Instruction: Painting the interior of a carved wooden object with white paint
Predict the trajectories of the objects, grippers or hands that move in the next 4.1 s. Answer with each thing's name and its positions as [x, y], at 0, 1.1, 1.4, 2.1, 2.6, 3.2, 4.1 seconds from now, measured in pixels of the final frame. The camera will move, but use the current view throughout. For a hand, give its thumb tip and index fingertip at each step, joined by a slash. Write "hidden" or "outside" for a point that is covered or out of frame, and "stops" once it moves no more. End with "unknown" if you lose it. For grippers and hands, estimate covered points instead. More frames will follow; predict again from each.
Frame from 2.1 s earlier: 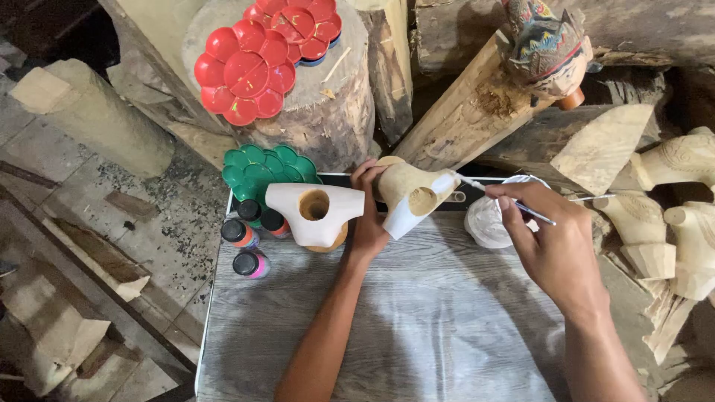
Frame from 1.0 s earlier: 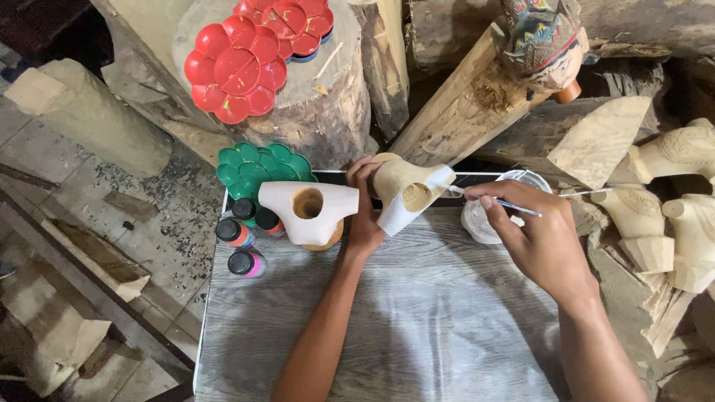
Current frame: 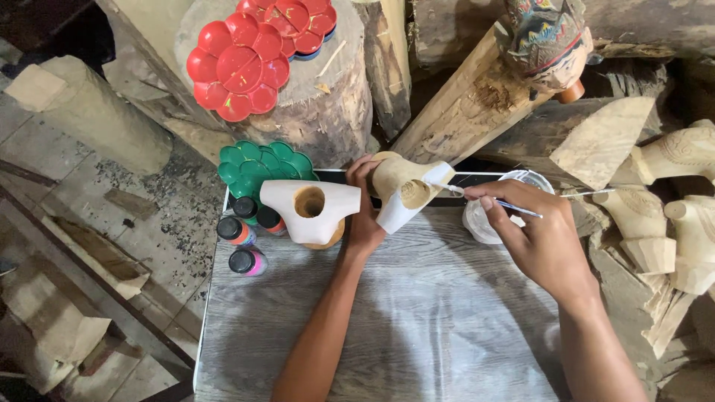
thin blue paintbrush: [489, 199] [503, 196] [502, 184] [493, 195] [497, 185] [502, 185] [491, 197]
right hand: [484, 200]/[467, 193] [499, 195]/[481, 188] [502, 188]/[487, 177] [486, 195]/[469, 187] [497, 187]/[484, 178] [500, 187]/[487, 178] [484, 197]/[468, 188]

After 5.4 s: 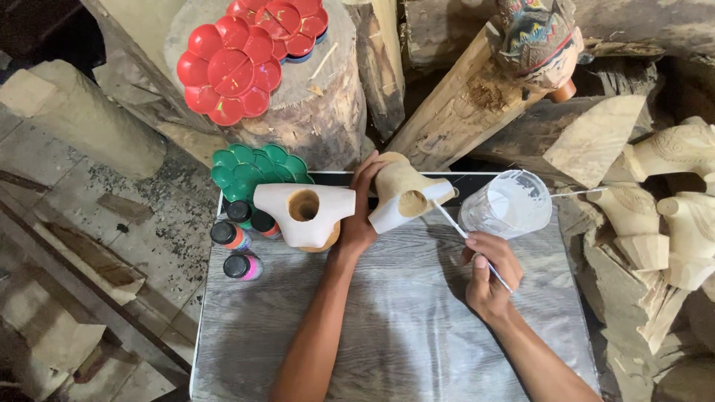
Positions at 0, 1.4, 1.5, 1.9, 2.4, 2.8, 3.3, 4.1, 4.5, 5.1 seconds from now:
partly white-painted carved wooden torso: [409, 194] [403, 192] [401, 192] [403, 194] [401, 191] [401, 191] [401, 191] [398, 188] stops
thin blue paintbrush: [471, 246] [600, 205] [570, 200] [520, 203] [598, 176] [569, 207] [577, 199] [507, 200] [484, 205] [481, 200]
left hand: [403, 204]/[387, 163] [390, 193]/[380, 160] [391, 193]/[379, 161] [395, 196]/[382, 162] [394, 195]/[378, 161] [395, 197]/[378, 161] [393, 196]/[377, 161] [391, 194]/[374, 161] [391, 194]/[375, 161] [387, 190]/[371, 159]
right hand: [482, 256]/[468, 243] [582, 201]/[578, 197] [547, 202]/[541, 199] [503, 213]/[501, 205] [595, 170]/[588, 172] [554, 212]/[538, 212] [555, 198]/[540, 209] [496, 205]/[496, 199] [472, 210]/[471, 206] [470, 202]/[467, 198]

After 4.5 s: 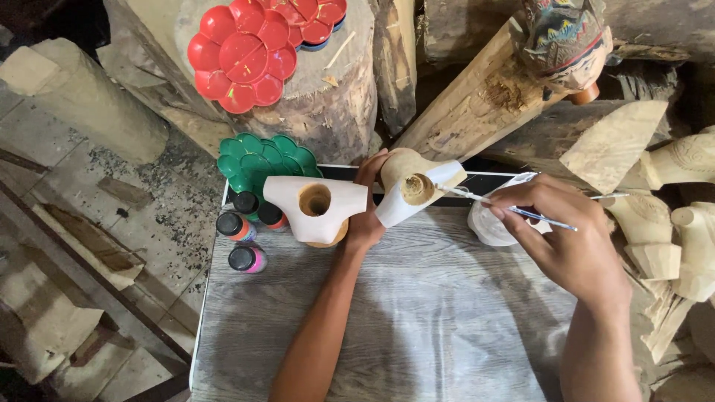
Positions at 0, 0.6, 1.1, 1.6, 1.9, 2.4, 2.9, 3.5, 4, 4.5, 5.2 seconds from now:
thin blue paintbrush: [508, 208] [506, 202] [508, 202] [502, 205] [503, 203] [515, 196] [498, 203] [515, 190] [513, 186] [515, 184] [501, 197]
right hand: [495, 213]/[495, 208] [494, 205]/[490, 200] [496, 204]/[494, 199] [489, 209]/[487, 203] [490, 208]/[488, 202] [503, 199]/[500, 194] [490, 206]/[484, 203] [506, 191]/[503, 186] [503, 184]/[502, 183] [506, 182]/[505, 181] [488, 199]/[483, 195]

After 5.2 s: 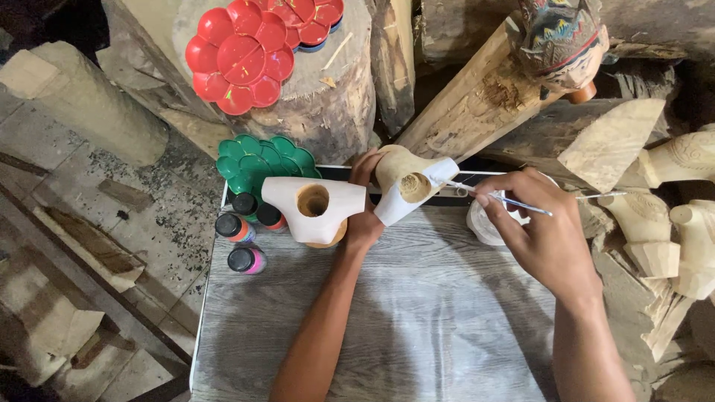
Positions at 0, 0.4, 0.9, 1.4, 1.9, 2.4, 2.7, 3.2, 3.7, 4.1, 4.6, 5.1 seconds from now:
thin blue paintbrush: [497, 197] [507, 189] [508, 192] [499, 194] [505, 187] [511, 182] [506, 190] [491, 199] [497, 194] [492, 201] [493, 200] [496, 197]
right hand: [485, 199]/[479, 195] [493, 185]/[491, 185] [490, 190]/[488, 187] [485, 194]/[480, 187] [492, 186]/[491, 185] [502, 181]/[499, 180] [495, 194]/[489, 189] [479, 200]/[476, 198] [485, 194]/[480, 191] [482, 202]/[476, 199] [483, 199]/[475, 194] [481, 195]/[477, 188]

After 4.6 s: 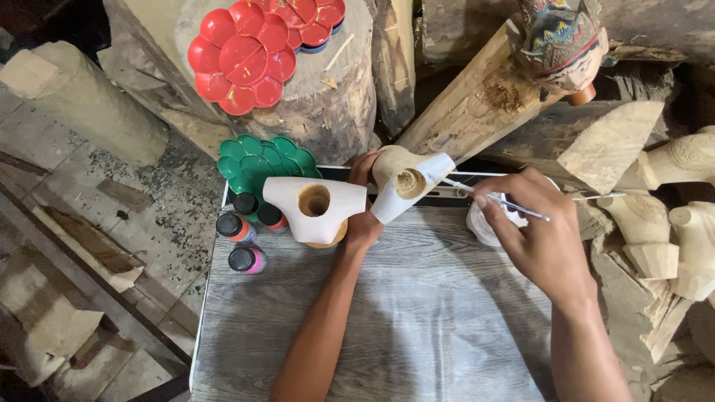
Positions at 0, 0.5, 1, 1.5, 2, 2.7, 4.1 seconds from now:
thin blue paintbrush: [494, 200] [496, 197] [496, 194] [507, 199] [494, 201] [520, 183] [508, 188]
right hand: [484, 199]/[476, 194] [481, 195]/[478, 189] [484, 191]/[477, 186] [495, 199]/[492, 195] [486, 202]/[482, 202] [509, 181]/[510, 179] [496, 189]/[495, 185]

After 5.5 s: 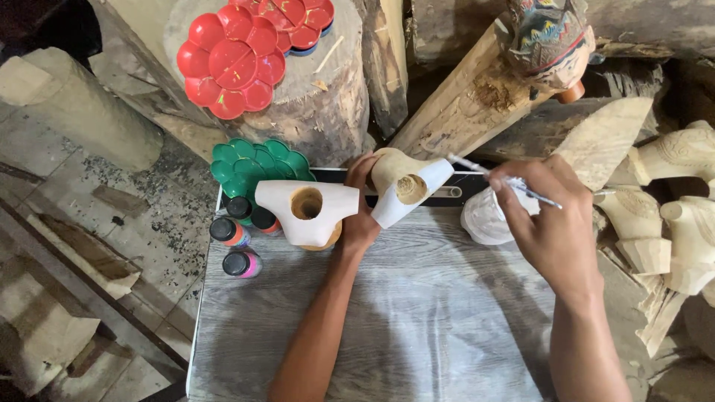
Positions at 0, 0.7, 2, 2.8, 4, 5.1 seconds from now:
thin blue paintbrush: [505, 182] [492, 193] [490, 201] [504, 194] [513, 179] [506, 183]
right hand: [494, 180]/[495, 176] [478, 194]/[473, 187] [472, 200]/[469, 194] [483, 191]/[482, 184] [502, 180]/[504, 177] [494, 182]/[496, 178]

